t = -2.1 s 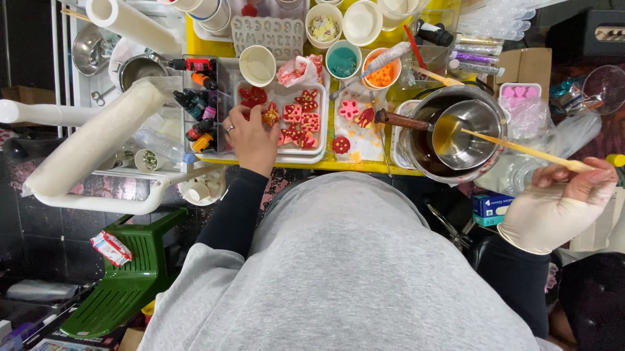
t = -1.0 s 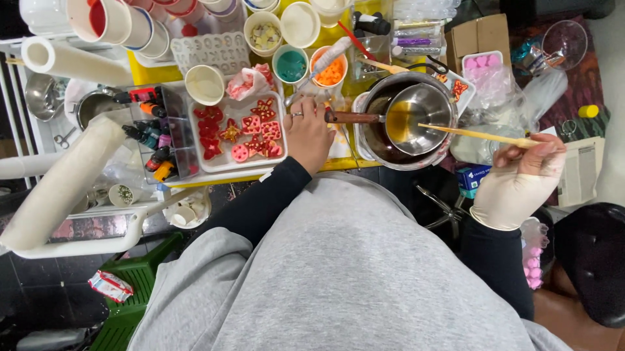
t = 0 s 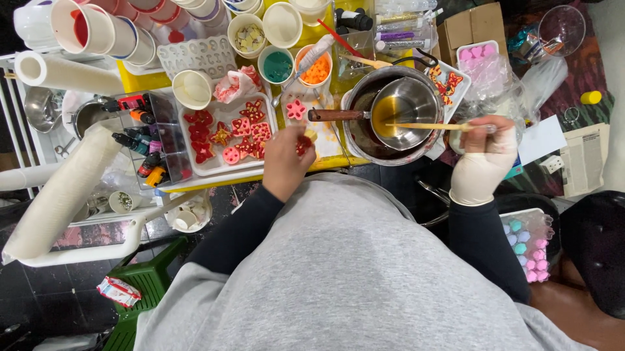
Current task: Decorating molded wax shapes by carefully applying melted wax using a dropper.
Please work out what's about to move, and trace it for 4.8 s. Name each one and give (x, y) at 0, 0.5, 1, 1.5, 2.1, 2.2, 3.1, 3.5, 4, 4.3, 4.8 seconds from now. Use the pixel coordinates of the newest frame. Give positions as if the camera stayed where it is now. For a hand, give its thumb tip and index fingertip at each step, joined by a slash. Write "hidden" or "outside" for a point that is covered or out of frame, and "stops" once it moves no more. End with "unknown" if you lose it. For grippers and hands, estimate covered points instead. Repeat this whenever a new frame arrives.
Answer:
plastic dropper: (441, 127) (429, 122) (423, 128) (423, 128) (437, 125) (445, 125) (483, 137) (451, 150) (442, 147) stops
red and yellow bell-shaped wax piece: (304, 144) (296, 153) (299, 158) (312, 166) (324, 165) (328, 163) (361, 144) (363, 148) stops
left hand: (310, 146)/(303, 128) (301, 162)/(298, 145) (304, 163)/(306, 138) (326, 184)/(324, 143) (336, 182)/(327, 146) (341, 180)/(332, 143) (363, 160)/(366, 118) (367, 163)/(367, 125) stops
right hand: (476, 124)/(477, 123) (454, 120)/(458, 128) (441, 124)/(446, 128) (442, 125)/(447, 124) (467, 131)/(471, 128) (477, 135)/(481, 130) (548, 155)/(533, 149) (507, 170)/(501, 152) (495, 166)/(489, 149) stops

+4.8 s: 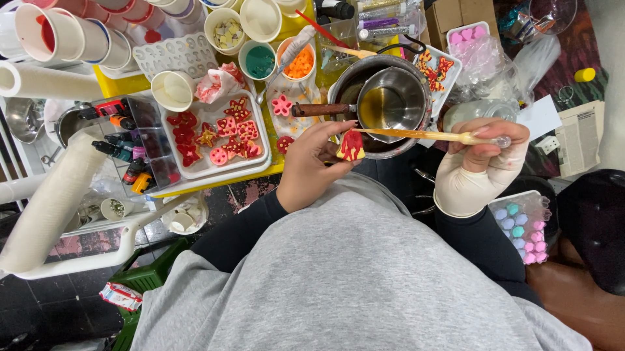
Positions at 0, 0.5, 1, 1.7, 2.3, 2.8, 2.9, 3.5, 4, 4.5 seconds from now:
plastic dropper: (431, 135) (432, 135) (438, 136) (443, 138) (441, 136) (442, 136) (448, 135) (502, 137) (465, 156) (461, 157)
red and yellow bell-shaped wax piece: (351, 145) (351, 145) (354, 144) (358, 145) (356, 144) (356, 143) (356, 141) (385, 137) (374, 134) (370, 133)
left hand: (357, 162)/(353, 120) (356, 161)/(354, 119) (359, 160)/(357, 118) (361, 160)/(361, 118) (359, 160)/(359, 118) (359, 159)/(358, 116) (359, 159)/(358, 117) (388, 156)/(388, 113) (380, 152)/(372, 112) (374, 153)/(367, 109)
right hand: (487, 152)/(481, 137) (487, 153)/(481, 137) (493, 152)/(488, 137) (501, 154)/(493, 142) (495, 154)/(490, 140) (497, 152)/(492, 140) (507, 156)/(502, 142) (565, 160)/(553, 150) (522, 178)/(512, 161) (511, 181)/(507, 164)

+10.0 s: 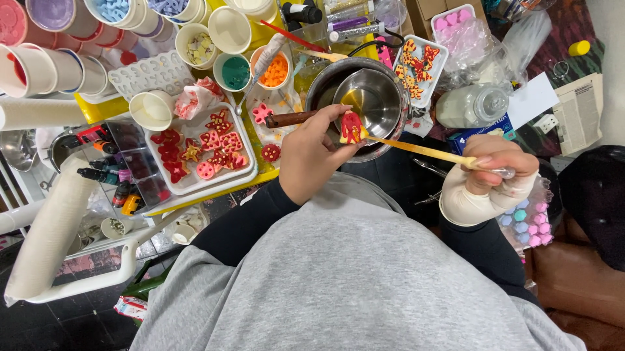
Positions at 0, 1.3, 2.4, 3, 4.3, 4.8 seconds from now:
plastic dropper: (439, 155) (405, 168) (404, 173) (402, 178) (449, 131) (422, 138)
red and yellow bell-shaped wax piece: (352, 128) (355, 129) (354, 128) (354, 128) (320, 147) (330, 154)
left hand: (358, 147)/(346, 104) (360, 147)/(347, 109) (356, 147)/(346, 108) (356, 146)/(344, 107) (332, 164)/(316, 124) (341, 170)/(320, 133)
right hand: (484, 177)/(487, 160) (420, 199)/(438, 187) (420, 206)/(437, 189) (423, 214)/(435, 195) (493, 150)/(500, 137) (478, 155)/(471, 142)

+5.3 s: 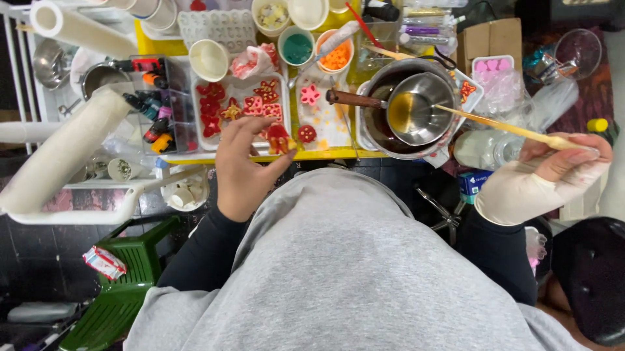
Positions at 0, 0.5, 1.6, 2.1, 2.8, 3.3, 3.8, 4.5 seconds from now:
plastic dropper: (518, 131) (496, 133) (479, 129) (485, 132) (494, 139) (494, 141) (486, 140) (471, 135)
red and yellow bell-shaped wax piece: (279, 139) (260, 143) (206, 143) hidden hidden hidden (244, 96) (244, 96)
pink flower-shaped wax piece: (310, 95) (310, 95) (310, 95) (310, 95) (310, 95) (310, 95) (321, 95) (315, 125)
left hand: (291, 154)/(273, 121) (277, 153)/(261, 129) (225, 152)/(207, 128) (249, 107)/(235, 89) (239, 86)/(239, 88) (240, 90)/(237, 91) (324, 112)/(312, 83) (324, 137)/(310, 113)
right hand: (583, 150)/(563, 144) (554, 146)/(537, 141) (536, 133)/(520, 134) (542, 140)/(526, 140) (550, 149)/(537, 148) (550, 150)/(537, 149) (534, 153)/(527, 151) (508, 143)/(509, 141)

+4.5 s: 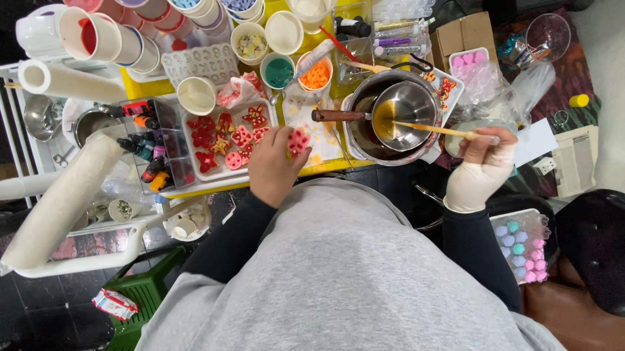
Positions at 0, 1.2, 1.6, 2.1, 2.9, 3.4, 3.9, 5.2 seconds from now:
plastic dropper: (446, 132) (415, 128) (417, 126) (420, 125) (479, 129) (459, 151) (443, 164) (443, 165)
pink flower-shaped wax piece: (297, 141) (304, 158) (305, 157) (308, 157) (359, 148) (364, 147) stops
left hand: (307, 151)/(290, 131) (312, 172)/(295, 145) (312, 171)/(296, 141) (314, 171)/(301, 141) (367, 166)/(359, 128) (374, 163)/(358, 128) (373, 166)/(356, 133) (372, 168)/(357, 134)
right hand: (482, 135)/(483, 133) (439, 123)/(444, 127) (436, 123)/(443, 124) (438, 123)/(445, 121) (543, 136)/(526, 136) (509, 171)/(508, 157) (479, 189)/(488, 172) (481, 190)/(489, 173)

